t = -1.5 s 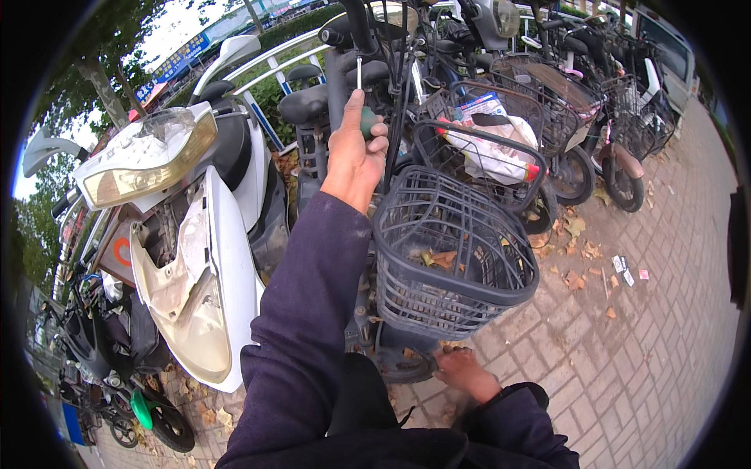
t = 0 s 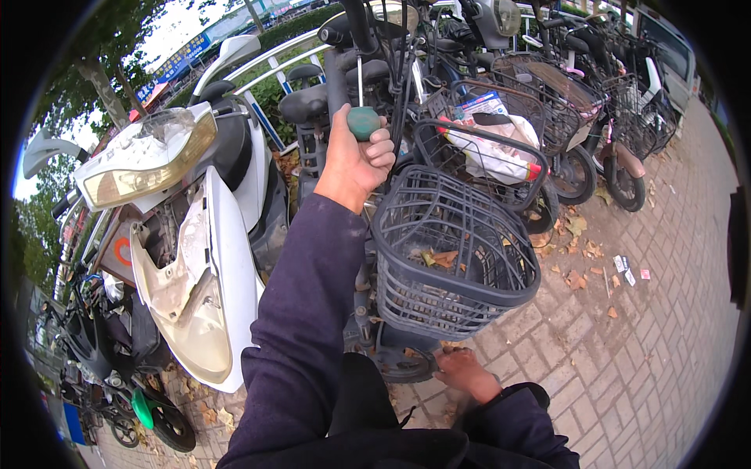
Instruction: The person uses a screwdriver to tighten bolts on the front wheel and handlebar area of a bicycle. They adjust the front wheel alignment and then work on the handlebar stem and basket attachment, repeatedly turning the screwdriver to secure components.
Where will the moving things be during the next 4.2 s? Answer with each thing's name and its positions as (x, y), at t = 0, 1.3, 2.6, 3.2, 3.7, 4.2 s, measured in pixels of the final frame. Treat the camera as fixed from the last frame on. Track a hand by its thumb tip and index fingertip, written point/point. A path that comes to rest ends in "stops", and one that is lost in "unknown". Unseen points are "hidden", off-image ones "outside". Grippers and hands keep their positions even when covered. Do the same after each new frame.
left hand: (347, 101)/(379, 120) (334, 99)/(379, 115) (339, 100)/(375, 114) (344, 104)/(373, 116) (346, 99)/(365, 112) (343, 105)/(375, 111)

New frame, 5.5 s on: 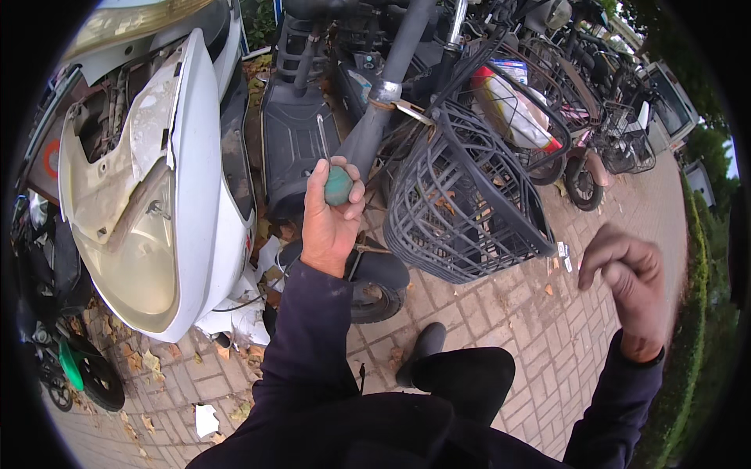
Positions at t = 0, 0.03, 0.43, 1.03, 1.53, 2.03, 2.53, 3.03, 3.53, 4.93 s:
green-handled screwdriver: (333, 171) (328, 175) (317, 215) (333, 229) (336, 229) (342, 228) (345, 229) (346, 229) (347, 232) (348, 249)
left hand: (316, 157)/(338, 157) (311, 165)/(333, 164) (302, 206)/(325, 207) (321, 219)/(340, 223) (325, 218)/(342, 222) (333, 217)/(349, 221) (336, 218)/(351, 222) (338, 219)/(352, 225) (337, 222)/(353, 229) (340, 233)/(356, 239)
right hand: (590, 292)/(574, 276) (605, 240)/(582, 229) (508, 5)/(488, 8) outside outside outside outside outside outside (458, 318)/(456, 322)

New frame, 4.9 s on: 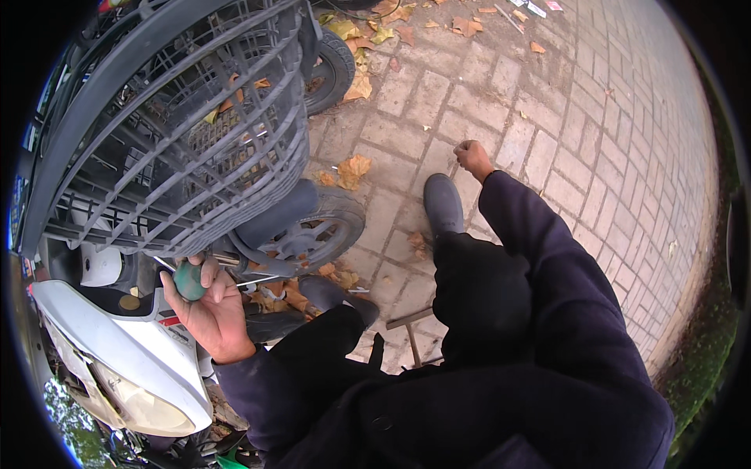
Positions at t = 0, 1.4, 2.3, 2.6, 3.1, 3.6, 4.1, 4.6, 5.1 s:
green-handled screwdriver: (183, 276) (212, 309) (190, 274) (173, 275) (172, 280) (157, 266) (157, 254) (163, 268) hidden
small folding stool: (420, 342) hidden (424, 316) (423, 310) (417, 296) (405, 269) hidden hidden hidden
left hand: (162, 278)/(180, 259) (198, 316)/(209, 299) (180, 281)/(194, 263) (163, 284)/(171, 259) (161, 289)/(169, 264) (148, 274)/(154, 251) (147, 263)/(156, 244) (155, 277)/(162, 261) unknown
right hand: (455, 150)/(458, 156) (469, 272)/(467, 244) (464, 351)/(468, 347) (469, 340)/(470, 336) (464, 340)/(469, 332) (451, 289)/(451, 285) (374, 256)/(374, 233) (344, 323)/(334, 273) unknown

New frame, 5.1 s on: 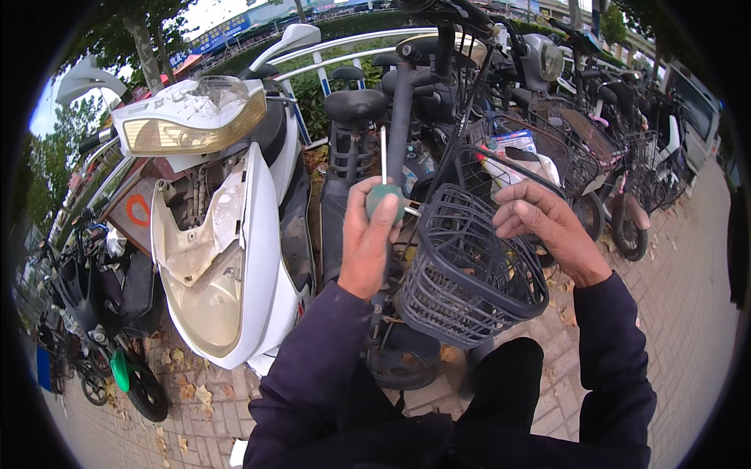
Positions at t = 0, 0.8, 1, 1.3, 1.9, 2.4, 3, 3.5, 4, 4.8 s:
green-handled screwdriver: (385, 190) (483, 174) (460, 155) (449, 132) (450, 120) (439, 122) (434, 123) stops
left hand: (396, 201)/(389, 187) (383, 177)/(369, 168) (387, 189)/(378, 183) (395, 190)/(389, 181) (413, 193)/(410, 182) (417, 183)/(420, 172) (432, 137)/(445, 146) (426, 132)/(447, 141) (422, 130)/(448, 139) (418, 130)/(446, 141)
right hand: (523, 203)/(498, 200) (480, 179)/(476, 173) (458, 164)/(456, 155) (443, 136)/(445, 125) (444, 124)/(446, 112) (439, 121)/(432, 113) (438, 123)/(430, 115) (435, 124)/(427, 117) (425, 127)/(429, 116) (427, 135)/(427, 123)

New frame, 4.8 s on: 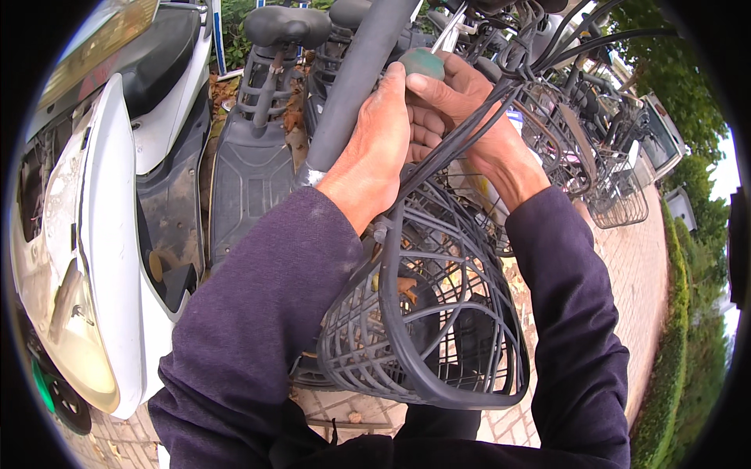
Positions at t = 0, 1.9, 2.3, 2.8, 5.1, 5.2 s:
green-handled screwdriver: (427, 57) (421, 54) (419, 55) (422, 56) (411, 58) (413, 57)
left hand: (394, 69)/(434, 99) (388, 56)/(439, 97) (386, 58)/(433, 109) (388, 58)/(426, 91) (382, 57)/(416, 87) (378, 54)/(411, 94)
right hand: (414, 81)/(408, 61) (404, 77)/(408, 52) (423, 71)/(404, 49) (418, 75)/(399, 63) (401, 72)/(399, 49) (408, 76)/(398, 47)

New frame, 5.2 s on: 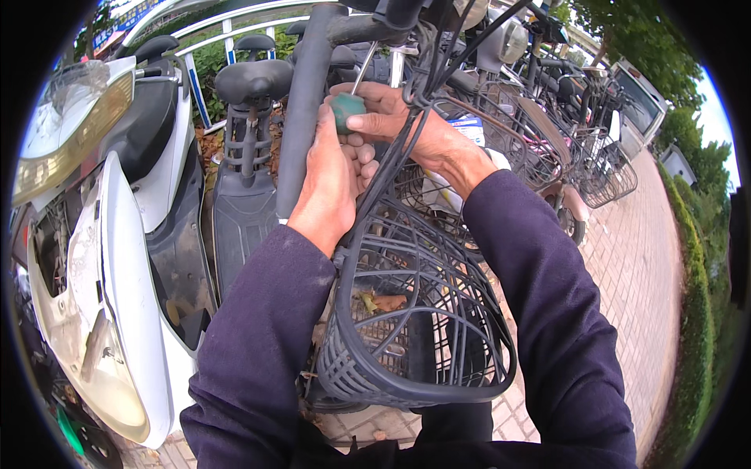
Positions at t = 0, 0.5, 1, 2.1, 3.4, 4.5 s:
green-handled screwdriver: (350, 102) (350, 96) (349, 95) (351, 94) (344, 86) (331, 88)
left hand: (320, 107)/(356, 135) (328, 107)/(364, 133) (325, 107)/(362, 137) (331, 110)/(379, 132) (307, 93)/(339, 98) (290, 95)/(304, 108)
right hand: (344, 123)/(338, 94) (340, 117)/(339, 91) (339, 117)/(344, 95) (345, 117)/(339, 94) (327, 106)/(338, 89) (308, 119)/(329, 88)

